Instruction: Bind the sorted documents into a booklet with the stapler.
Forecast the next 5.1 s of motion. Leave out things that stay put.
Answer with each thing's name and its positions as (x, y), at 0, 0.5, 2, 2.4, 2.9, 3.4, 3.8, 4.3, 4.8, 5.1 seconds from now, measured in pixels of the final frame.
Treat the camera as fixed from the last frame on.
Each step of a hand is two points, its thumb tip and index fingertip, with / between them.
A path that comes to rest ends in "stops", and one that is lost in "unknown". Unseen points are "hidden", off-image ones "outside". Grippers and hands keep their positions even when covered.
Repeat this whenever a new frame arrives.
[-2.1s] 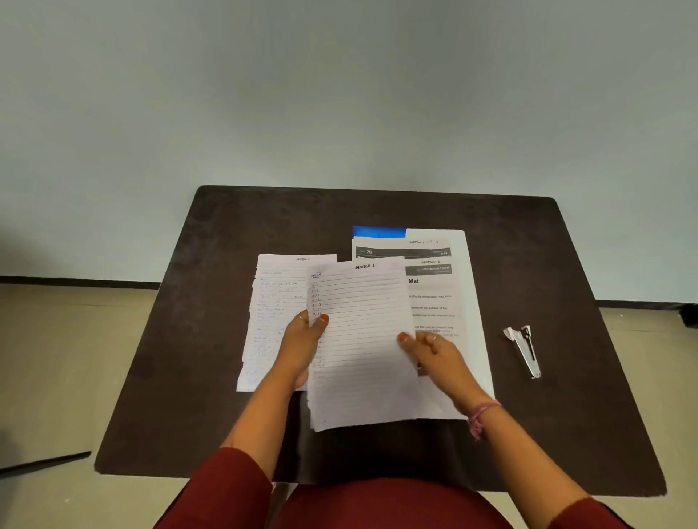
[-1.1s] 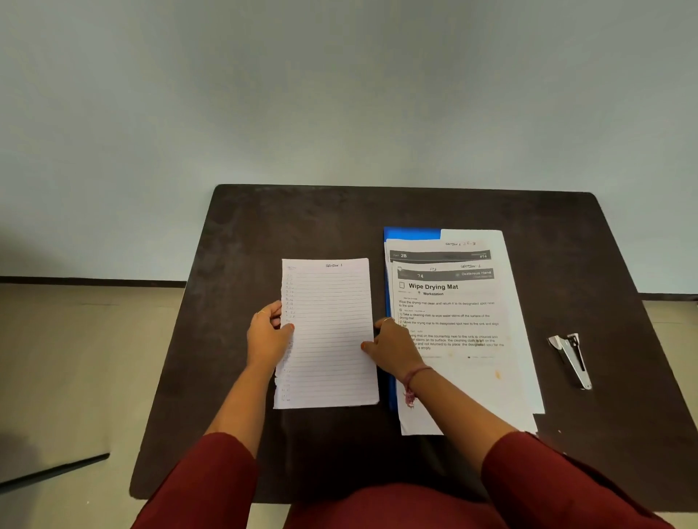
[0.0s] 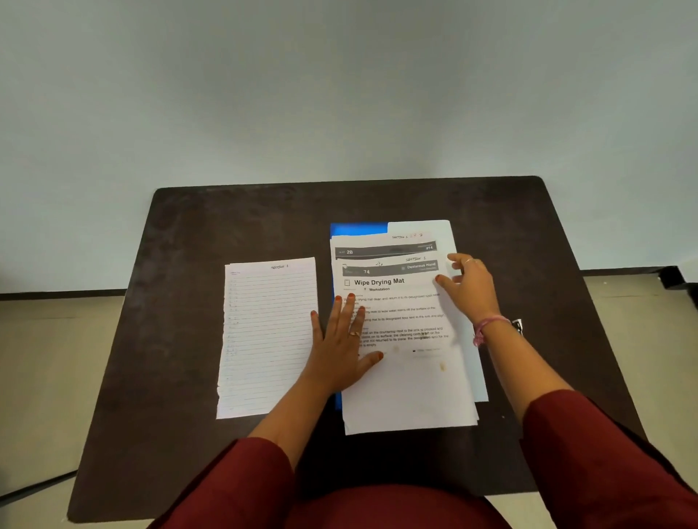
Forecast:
"Wipe Drying Mat" printed sheet stack: (400, 338) (404, 335) (398, 349) (390, 350) (397, 349) (393, 351) (393, 347) stops
left hand: (382, 352)/(361, 301) (378, 348)/(352, 301) (342, 313)/(343, 305) (342, 314)/(343, 307) (351, 311)/(333, 299) (344, 321)/(345, 309) (346, 314)/(348, 303) (344, 317)/(331, 316) (349, 317)/(347, 308) (346, 313)/(344, 308)
right hand: (437, 274)/(449, 255) (434, 269)/(441, 264) (421, 261)/(421, 260) (436, 287)/(428, 283) (425, 265)/(420, 248) (430, 257)/(425, 257) (448, 295)/(441, 292) (430, 277)/(426, 259) (434, 267)/(429, 266) (444, 289)/(435, 287)

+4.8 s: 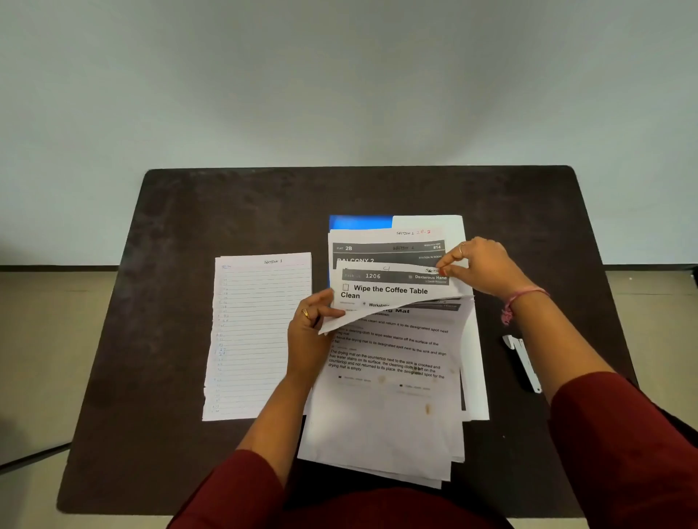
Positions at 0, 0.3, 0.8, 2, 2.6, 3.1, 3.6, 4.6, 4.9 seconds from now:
"Wipe Drying Mat" printed sheet stack: (388, 369) (386, 370) (388, 370) (390, 362) (415, 331) (428, 312) (425, 313) (438, 327) (427, 378)
left hand: (343, 323)/(341, 315) (341, 319)/(338, 315) (347, 318)/(327, 309) (345, 304)/(327, 288) (380, 320)/(374, 296) (380, 305)/(369, 274) (378, 303)/(367, 270) (387, 271)/(391, 253) (341, 235)/(366, 230)
right hand: (441, 271)/(435, 269) (449, 301)/(439, 299) (440, 281)/(438, 268) (424, 330)/(424, 315) (459, 316)/(456, 288) (481, 300)/(487, 254) (486, 299)/(484, 249) (482, 234)/(472, 215) (449, 302)/(439, 283)

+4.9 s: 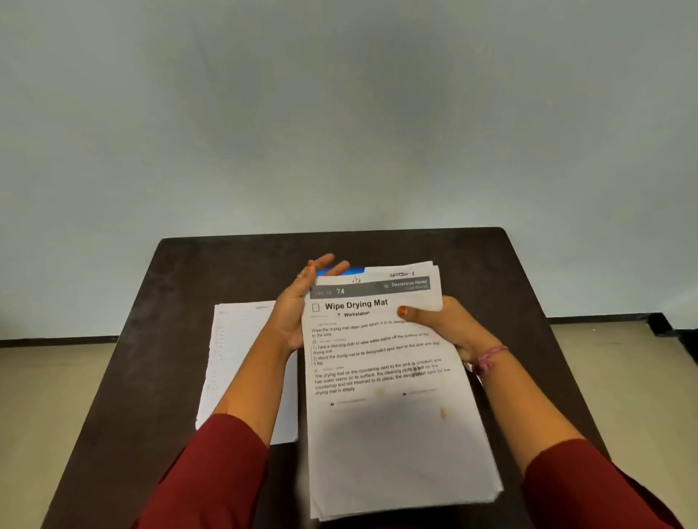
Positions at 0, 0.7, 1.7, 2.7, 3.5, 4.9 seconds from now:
"Wipe Drying Mat" printed sheet stack: (389, 376) (396, 398) (389, 406) (391, 404) (389, 401) (386, 402)
silver and white stapler: hidden hidden (480, 368) (344, 323) (332, 325) (418, 308)
left hand: (317, 264)/(337, 262) (335, 325)/(347, 329) (332, 342)/(339, 344) (331, 344)/(334, 340) (347, 349)/(335, 336) (331, 354)/(334, 353)
right hand: (402, 315)/(395, 303) (410, 335)/(407, 324) (474, 376)/(483, 370) (345, 329)/(336, 307) (332, 329)/(329, 319) (407, 316)/(411, 305)

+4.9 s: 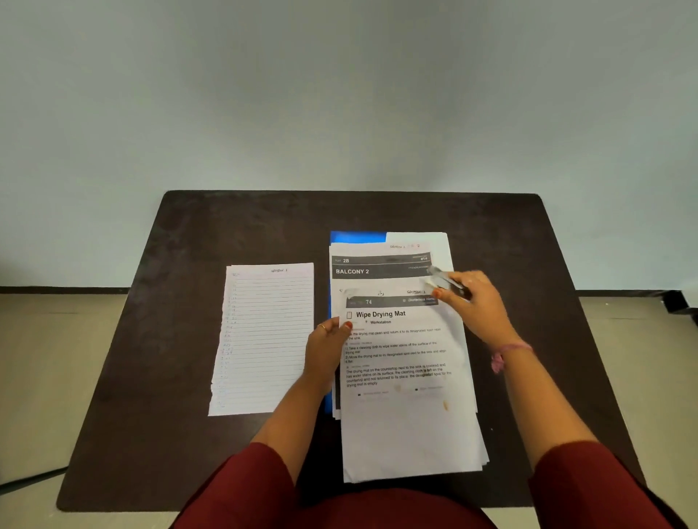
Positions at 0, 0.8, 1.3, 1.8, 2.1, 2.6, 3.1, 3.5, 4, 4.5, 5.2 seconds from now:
"Wipe Drying Mat" printed sheet stack: (407, 376) (395, 366) (344, 345) (275, 333) (261, 329) (257, 322) stops
"WS 14" printed sheet stack: (383, 272) (383, 272) (383, 272) (383, 272) (383, 272) (383, 272) (383, 272) (383, 272) (383, 272) (398, 309) (415, 352)
silver and white stapler: (448, 282) (480, 329) (498, 354) stops
left hand: (351, 325)/(354, 324) (338, 316)/(345, 311) (278, 300)/(291, 301) (217, 338)/(222, 332) (203, 333)/(207, 328) (219, 321)/(190, 308) (341, 301)/(339, 286) (376, 292)/(363, 248) (373, 296)/(363, 252) (370, 280)/(358, 256) (361, 280)/(367, 281)
right hand: (435, 290)/(439, 278) (455, 332)/(472, 314) (400, 361)/(392, 342) (321, 356)/(315, 342) (309, 346)/(312, 330) (354, 332)/(354, 323) (437, 313)/(447, 296) (419, 283)/(426, 249) (417, 272)/(412, 245) (416, 272)/(417, 261) (442, 301)/(431, 293)

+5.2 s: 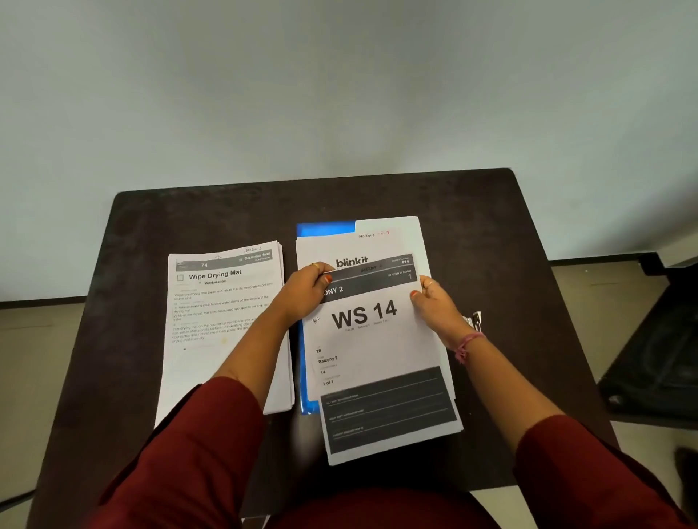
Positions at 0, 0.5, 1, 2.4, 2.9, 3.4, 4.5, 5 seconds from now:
"WS 14" printed sheet stack: (376, 351) (375, 384) (377, 386) (380, 392) stops
left hand: (328, 274)/(335, 274) (307, 317)/(303, 297) (302, 320)/(303, 303) (311, 363)/(328, 357) (312, 368)/(326, 360) (315, 373)/(326, 365) (320, 378)/(322, 372) (322, 380)/(321, 367)
right hand: (413, 289)/(402, 281) (420, 326)/(411, 318) (406, 294)/(403, 282) (404, 302)/(398, 289) (410, 299)/(403, 298) (427, 345)/(423, 351) (436, 350)/(430, 353) (405, 312)/(402, 296)

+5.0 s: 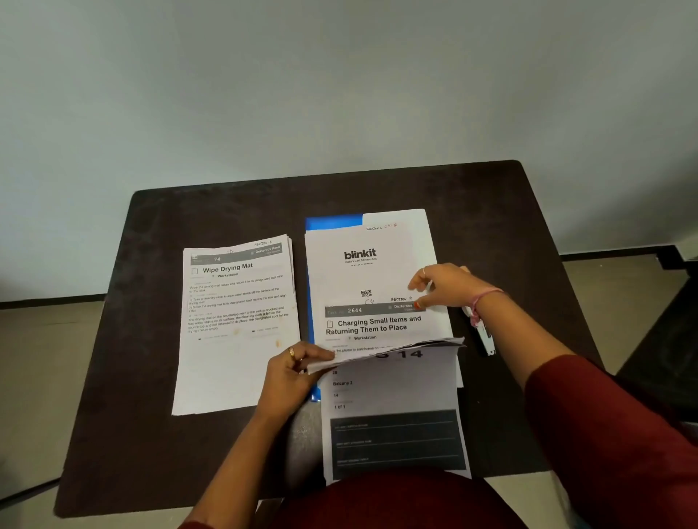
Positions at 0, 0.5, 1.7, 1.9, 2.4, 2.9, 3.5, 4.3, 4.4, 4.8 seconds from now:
"WS 14" printed sheet stack: (392, 382) (391, 381) (391, 385) (388, 379) (384, 365) (378, 369) (388, 359) (386, 367) stops
silver and white stapler: (483, 336) (483, 336) (483, 336) (483, 336) (483, 336) (483, 336) (483, 336) (495, 315) (482, 307) (350, 283)
left hand: (331, 368)/(330, 355) (323, 372)/(332, 359) (331, 354)/(326, 345) (330, 338)/(312, 321) (321, 283)/(327, 263) (302, 270)/(321, 286) (325, 315)/(333, 317) (329, 313)/(328, 307) stops
right hand: (412, 303)/(409, 287) (408, 324)/(404, 284) (449, 315)/(422, 317) (425, 336)/(420, 333) (420, 318)/(412, 306) (410, 324)/(407, 312) (427, 314)/(429, 306) (472, 315)/(467, 305) (461, 302)/(452, 297) (354, 296)/(352, 272)

